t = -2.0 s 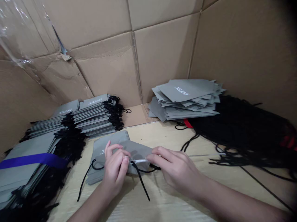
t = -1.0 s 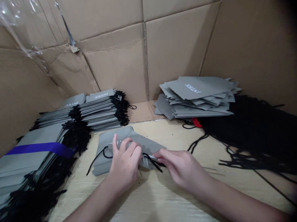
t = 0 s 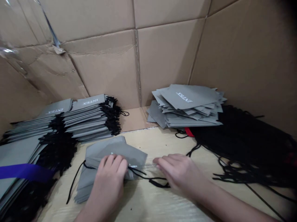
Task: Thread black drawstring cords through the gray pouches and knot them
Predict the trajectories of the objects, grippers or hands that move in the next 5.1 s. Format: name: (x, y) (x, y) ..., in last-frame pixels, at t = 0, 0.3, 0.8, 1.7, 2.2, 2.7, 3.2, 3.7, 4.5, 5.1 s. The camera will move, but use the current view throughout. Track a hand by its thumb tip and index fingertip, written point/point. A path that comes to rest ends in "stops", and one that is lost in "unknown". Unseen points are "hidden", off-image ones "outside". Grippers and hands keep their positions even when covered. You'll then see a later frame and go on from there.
gray INTEX pouch: (126, 158) (131, 164) (132, 166) (127, 153) (131, 158) (138, 154) (139, 151) (138, 155) (140, 154) (141, 152)
black drawstring cord: (137, 173) (151, 189) (150, 181) (160, 168) (166, 171) (168, 169) (112, 162) (110, 165) (113, 162) (111, 158)
thin metal threading needle with white tip: (152, 165) (152, 166) (151, 169) hidden hidden hidden (139, 149) (137, 151) (139, 146) (138, 147)
left hand: (120, 168)/(127, 169) (133, 177)/(138, 180) (133, 172)/(135, 176) (104, 155)/(102, 157) (104, 152)/(99, 158) (113, 161)/(111, 167) (103, 153)/(108, 145) (110, 154)/(107, 146) (118, 157)/(116, 163) (95, 147)/(95, 151)
right hand: (162, 164)/(159, 166) (158, 177)/(155, 184) (157, 169)/(157, 178) (158, 154)/(156, 151) (160, 157)/(162, 158) (163, 155)/(166, 155) (165, 150)/(168, 151) (161, 153)/(166, 154) (164, 149)/(171, 153) (164, 149)/(170, 151)

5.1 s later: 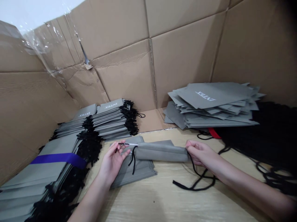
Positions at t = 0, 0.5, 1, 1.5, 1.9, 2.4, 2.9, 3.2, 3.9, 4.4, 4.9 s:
gray INTEX pouch: (161, 152) (161, 150) (161, 149) (163, 150) (161, 150) (162, 151) (161, 152) (161, 152) (162, 151) (159, 147) (151, 157)
black drawstring cord: (133, 154) (133, 150) (132, 145) (131, 144) (127, 151) (132, 155) (134, 155) (134, 155) (135, 158) (126, 164) (186, 159)
thin metal threading needle with white tip: (157, 146) (156, 143) (157, 143) (159, 144) (158, 146) (158, 146) (159, 147) (159, 148) (161, 150) (163, 150) (182, 149)
left hand: (119, 143)/(119, 146) (128, 146)/(128, 145) (129, 147)/(128, 146) (112, 143)/(115, 144) (110, 139)/(113, 143) (126, 146)/(128, 142) (130, 148)/(132, 144) (130, 148)/(132, 144) (134, 152)/(135, 149) (119, 143)/(126, 140) (139, 163)/(136, 172)
right hand: (184, 149)/(191, 151) (185, 148)/(193, 152) (186, 147)/(194, 151) (187, 146)/(193, 149) (185, 149)/(191, 152) (185, 148)/(191, 153) (184, 148)/(190, 153) (183, 149)/(189, 153) (185, 150)/(188, 153) (183, 147)/(188, 149) (187, 144)/(180, 144)

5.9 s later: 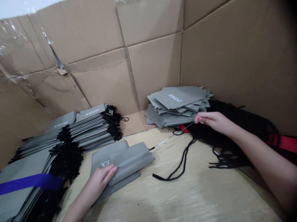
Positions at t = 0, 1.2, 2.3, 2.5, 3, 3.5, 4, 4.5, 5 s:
gray INTEX pouch: (129, 160) (130, 169) (128, 160) (132, 161) (123, 160) (120, 149) (141, 157) (156, 162) (158, 165)
black drawstring cord: (152, 149) (105, 164) (98, 174) (100, 176) (140, 131) (146, 133) (136, 147) (119, 171) (143, 188)
thin metal threading needle with white tip: (180, 131) (158, 137) (171, 123) (171, 124) (184, 115) (153, 141) stops
left hand: (116, 168)/(111, 179) (107, 162)/(106, 167) (101, 160)/(98, 168) (105, 163)/(100, 172) (95, 162)/(92, 170) (97, 172)/(100, 168) (125, 173)/(124, 167) (137, 182)/(149, 175) (138, 187)/(145, 176)
right hand: (194, 119)/(196, 124) (187, 123)/(182, 129) (193, 113)/(191, 118) (192, 115)/(190, 119) (208, 113)/(205, 115) (174, 133)/(171, 129) (155, 163)/(151, 163) (158, 177)/(153, 176) (161, 187)/(149, 187)

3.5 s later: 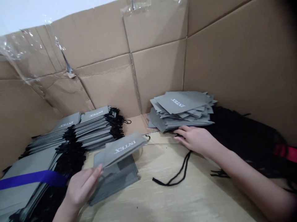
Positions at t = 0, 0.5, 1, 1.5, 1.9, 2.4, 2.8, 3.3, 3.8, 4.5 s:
gray INTEX pouch: (122, 151) (142, 160) (156, 166) (158, 169) (156, 166) (139, 157) (143, 171) (147, 176) (146, 174) (151, 170)
black drawstring cord: (148, 136) (137, 150) (120, 172) (142, 190) (150, 181) (170, 153) (131, 169) (142, 172) (141, 176) (136, 200)
left hand: (99, 171)/(102, 168) (125, 175)/(125, 168) (136, 185)/(148, 178) (137, 189)/(145, 179) (139, 183)/(142, 171) (117, 159)/(116, 157) (134, 168)/(134, 160) (136, 176)/(142, 174) (138, 180)/(143, 174) (141, 188)/(144, 194)
right hand: (175, 138)/(173, 134) (155, 167)/(151, 167) (157, 181)/(152, 180) (159, 190)/(148, 190) (160, 180)/(153, 179) (170, 142)/(165, 142) (143, 173)/(140, 166) (149, 172)/(146, 168) (148, 175)/(143, 172) (148, 186)/(144, 188)

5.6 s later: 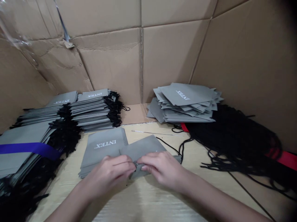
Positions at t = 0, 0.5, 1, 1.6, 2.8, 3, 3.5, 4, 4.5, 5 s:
gray INTEX pouch: (145, 152) (145, 152) (145, 153) (146, 152) (146, 149) (146, 148) (135, 145) (127, 139) (125, 141) (126, 141)
black drawstring cord: (135, 165) (132, 167) (133, 166) (131, 164) (128, 160) (129, 159) (117, 142) (110, 140) (104, 142) (105, 142)
thin metal threading needle with white tip: (152, 133) (152, 133) (152, 133) (152, 133) (152, 133) (152, 133) (152, 133) (174, 126) (176, 145) (175, 146)
left hand: (130, 169)/(135, 173) (127, 166)/(133, 167) (132, 164)/(133, 166) (130, 156)/(128, 162) (132, 165)/(126, 163) (134, 167)/(133, 161) (113, 154)/(116, 148) (106, 150)/(105, 149) (108, 159)/(114, 151) (109, 160)/(117, 154)
right hand: (143, 167)/(138, 167) (144, 164)/(137, 162) (143, 162)/(136, 160) (143, 163)/(137, 159) (143, 161)/(139, 156) (139, 169)/(135, 161) (161, 132)/(159, 130) (173, 127)/(170, 128) (184, 144)/(175, 148) (185, 144)/(174, 146)

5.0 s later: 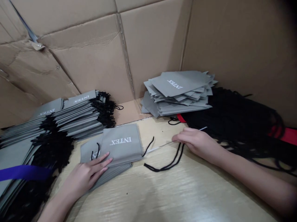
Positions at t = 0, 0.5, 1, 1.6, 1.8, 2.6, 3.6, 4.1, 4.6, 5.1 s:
gray INTEX pouch: (122, 144) (122, 145) (122, 144) (116, 148) (117, 149) (108, 151) (135, 138) (133, 139) (134, 139) (131, 141)
black drawstring cord: (98, 150) (97, 150) (98, 150) (91, 155) (91, 156) (79, 161) (93, 148) (89, 159) (100, 155) (103, 150)
thin metal threading needle with white tip: (173, 142) (172, 142) (173, 144) (163, 154) (163, 158) (145, 159) (142, 143) (139, 144) (140, 146) (139, 149)
left hand: (105, 169)/(113, 160) (105, 169)/(113, 160) (105, 169)/(113, 160) (121, 167)/(122, 159) (119, 167)/(120, 162) (118, 167)/(114, 168) (58, 146)/(67, 157) (63, 146)/(78, 154) (88, 151)/(90, 168) (103, 151)/(107, 158)
right hand: (183, 137)/(173, 140) (182, 138)/(172, 142) (185, 140)/(172, 142) (176, 152)/(162, 153) (176, 158)/(161, 157) (156, 156)/(153, 158) (166, 142)/(163, 143) (164, 143)/(161, 146) (164, 143)/(161, 148) (163, 146)/(159, 150)

